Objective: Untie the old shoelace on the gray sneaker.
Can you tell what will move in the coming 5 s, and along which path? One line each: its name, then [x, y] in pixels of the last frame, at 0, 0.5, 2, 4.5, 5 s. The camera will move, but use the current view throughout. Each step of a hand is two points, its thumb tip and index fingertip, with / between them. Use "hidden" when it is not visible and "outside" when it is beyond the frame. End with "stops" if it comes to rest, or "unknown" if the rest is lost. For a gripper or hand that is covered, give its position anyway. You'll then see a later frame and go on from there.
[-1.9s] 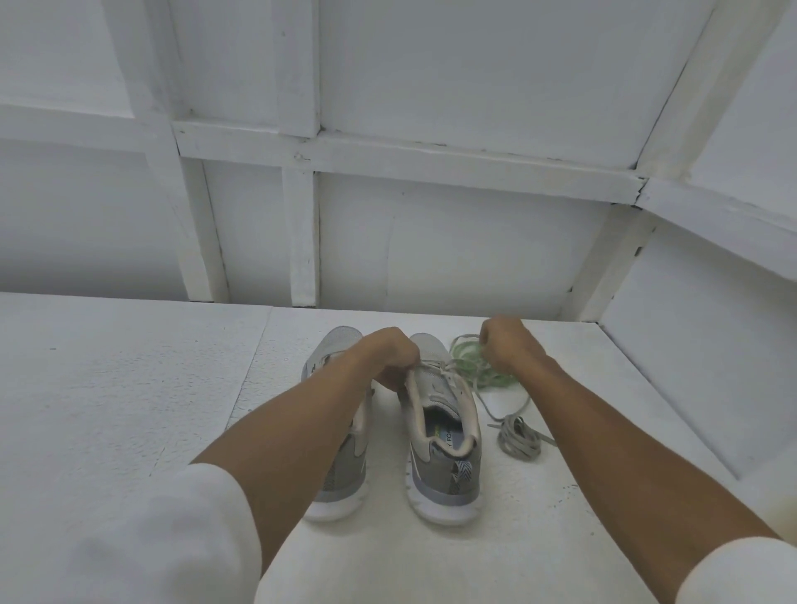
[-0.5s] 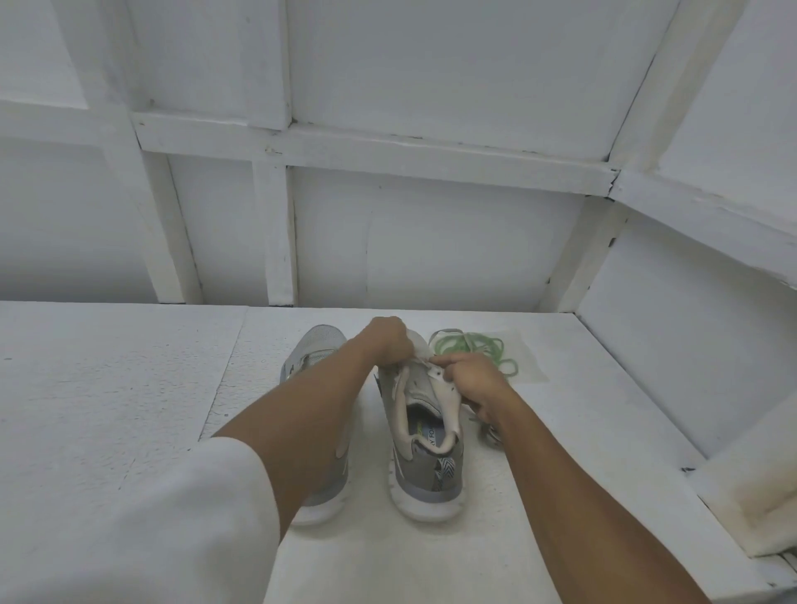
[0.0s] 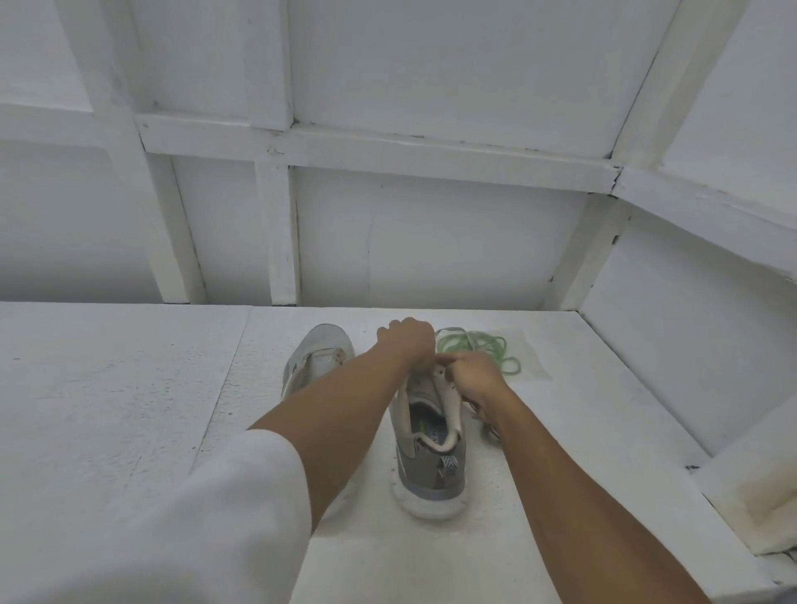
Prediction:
gray shoelace: [441, 346] [431, 349] [421, 358] [440, 343] [457, 339]
left hand: [423, 354]/[415, 341] [428, 352]/[415, 342] [428, 367]/[415, 364] unknown
right hand: [457, 374]/[432, 355] [458, 375]/[433, 356] [455, 374]/[431, 358] [450, 337]/[437, 320] [465, 326]/[456, 297]

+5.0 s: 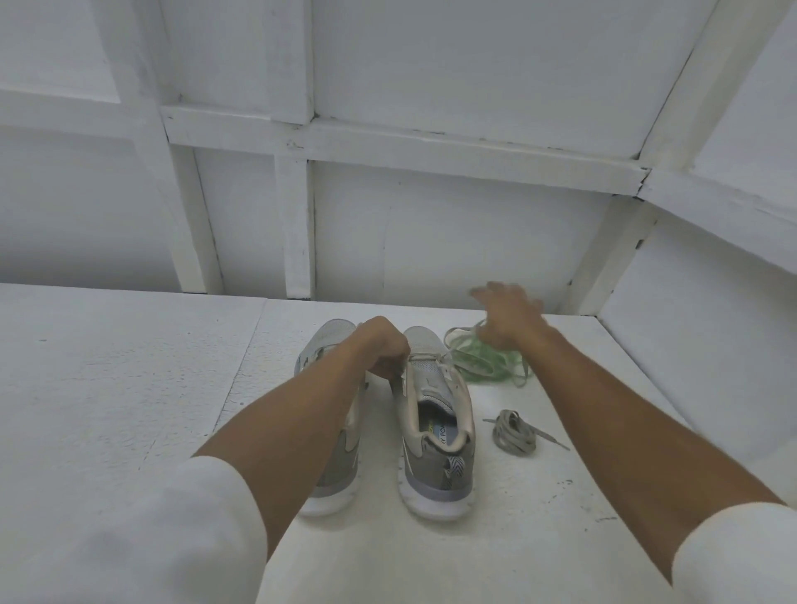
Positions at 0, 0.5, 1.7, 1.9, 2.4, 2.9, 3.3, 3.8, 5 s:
gray shoelace: [471, 340] [487, 334] [495, 349] [479, 356] [453, 345] [454, 341] [470, 335] [428, 298] [408, 250]
left hand: [404, 359]/[403, 363] [403, 355]/[401, 352] [403, 360]/[403, 362] [404, 363]/[404, 368] [404, 348]/[401, 358] [419, 329]/[416, 333] [454, 315]/[444, 334] [409, 214]/[424, 232] [424, 186]/[446, 216]
right hand: [479, 327]/[471, 297] [509, 304]/[508, 277] [512, 321]/[511, 306] [502, 341]/[489, 323] [474, 364]/[464, 362] [473, 361]/[465, 362] [451, 314]/[453, 296] [452, 313]/[434, 317] [401, 334]/[390, 352]

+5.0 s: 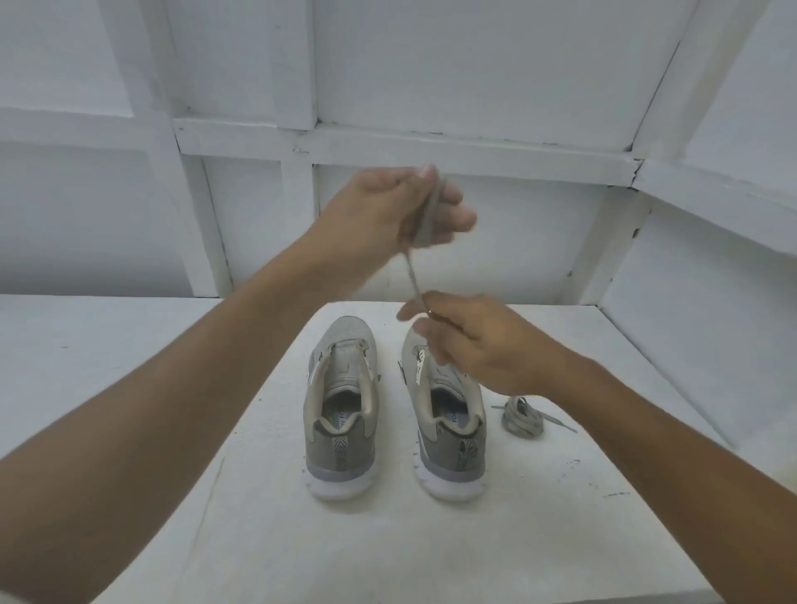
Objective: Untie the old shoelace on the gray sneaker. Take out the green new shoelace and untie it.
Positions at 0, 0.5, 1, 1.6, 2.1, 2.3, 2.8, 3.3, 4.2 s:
gray shoelace: [418, 243] [441, 264] [448, 299] [445, 291] [436, 285] [436, 295] [470, 315] [528, 380] [517, 420]
left hand: [432, 182]/[453, 209] [449, 196]/[444, 263] [460, 221]/[465, 326] [463, 239]/[458, 294] [448, 247]/[440, 282] [458, 261]/[449, 299] [481, 278]/[468, 308] [489, 314]/[479, 318] [527, 353]/[527, 344]
right hand: [415, 321]/[405, 338] [452, 273]/[449, 292] [481, 243]/[476, 259] [476, 269]/[467, 268] [456, 282]/[435, 284] [455, 292]/[442, 302] [474, 309]/[463, 315] [534, 370]/[541, 386] [537, 427]/[513, 426]

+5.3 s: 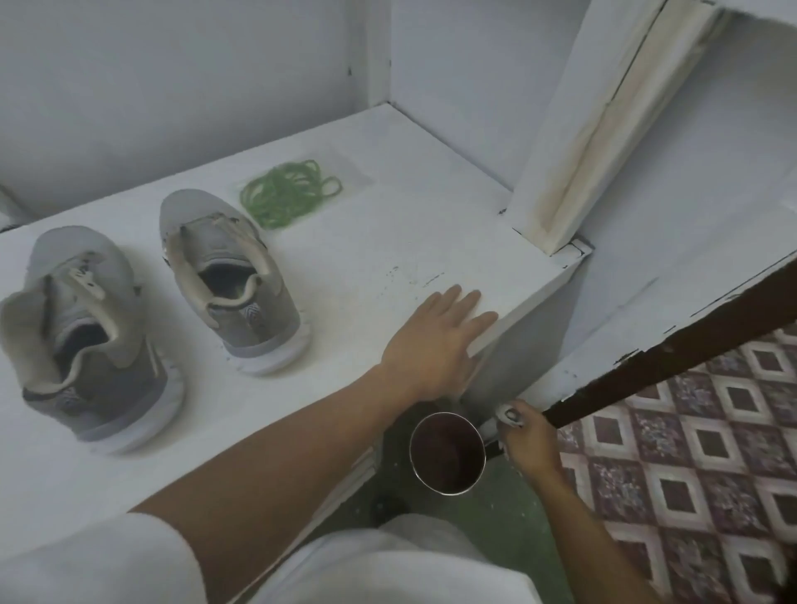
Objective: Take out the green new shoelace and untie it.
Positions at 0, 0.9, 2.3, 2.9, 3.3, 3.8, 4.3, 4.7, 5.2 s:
green shoelaces: [286, 193] [286, 193] [286, 185] [318, 192] [329, 189] [282, 128] [26, 133] [31, 218] outside
clear plastic bag: [303, 187] [303, 187] [293, 173] [321, 184] [333, 183] [291, 119] [27, 72] outside outside
left hand: [483, 346]/[491, 309] [469, 335]/[475, 311] [256, 168]/[261, 173] [279, 199]/[284, 200] [290, 209]/[292, 204] [237, 137]/[226, 144] outside outside outside
right hand: [502, 424]/[494, 412] [523, 370]/[527, 349] [312, 149]/[318, 138] [345, 176]/[357, 181] [356, 160]/[358, 167] [324, 102]/[324, 95] outside outside outside

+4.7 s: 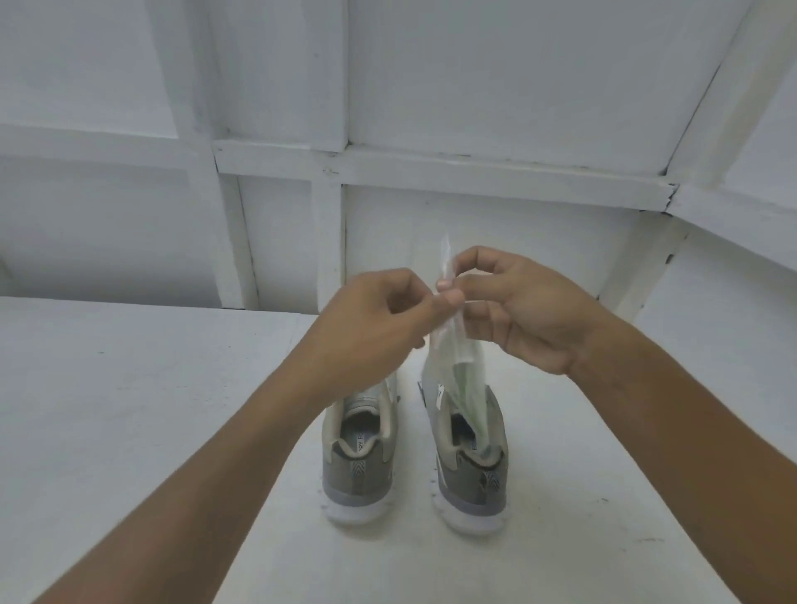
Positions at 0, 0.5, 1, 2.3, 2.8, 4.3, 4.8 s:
green shoelaces: [464, 386] [425, 387] [421, 380] [459, 409] [433, 380] [442, 378] [448, 380]
clear plastic bag: [456, 355] [438, 347] [434, 343] [500, 375] [475, 377] stops
left hand: [462, 290]/[437, 321] [469, 308]/[441, 343] [442, 312]/[444, 348] [514, 299]/[503, 338] [411, 308]/[415, 321] [422, 324]/[439, 319] [424, 332]/[440, 325]
right hand: [436, 287]/[446, 273] [444, 298]/[442, 303] [460, 304]/[462, 321] [507, 401]/[480, 392] [479, 399]/[457, 337] [469, 377]/[460, 368] [468, 386]/[458, 357]

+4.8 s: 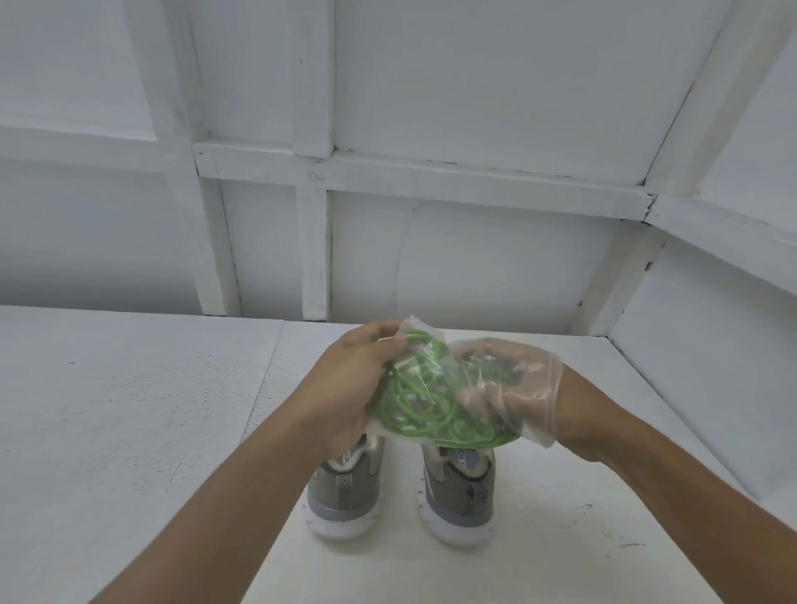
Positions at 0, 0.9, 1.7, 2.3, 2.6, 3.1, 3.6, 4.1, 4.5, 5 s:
green shoelaces: [436, 392] [441, 386] [447, 377] [450, 386] [447, 388] [438, 395] [485, 344] [573, 330] [533, 425] [524, 435]
clear plastic bag: [464, 386] [469, 381] [467, 371] [472, 377] [470, 379] [468, 379] [418, 353] [420, 349] [442, 360] [435, 367]
left hand: [411, 342]/[427, 335] [410, 329]/[435, 317] [384, 331]/[409, 310] [419, 350]/[426, 353] [421, 343]/[423, 351] [403, 335]/[411, 342] [365, 330]/[374, 331] [369, 325]/[376, 331] [393, 332]/[398, 337] [386, 340]/[391, 345]
right hand: [456, 398]/[445, 368] [457, 392]/[453, 371] [495, 387]/[487, 389] [462, 402]/[444, 331] [474, 387]/[458, 353] [465, 411]/[449, 380] [502, 350]/[491, 324] [585, 331]/[581, 314] [538, 422]/[536, 412] [522, 455]/[548, 423]

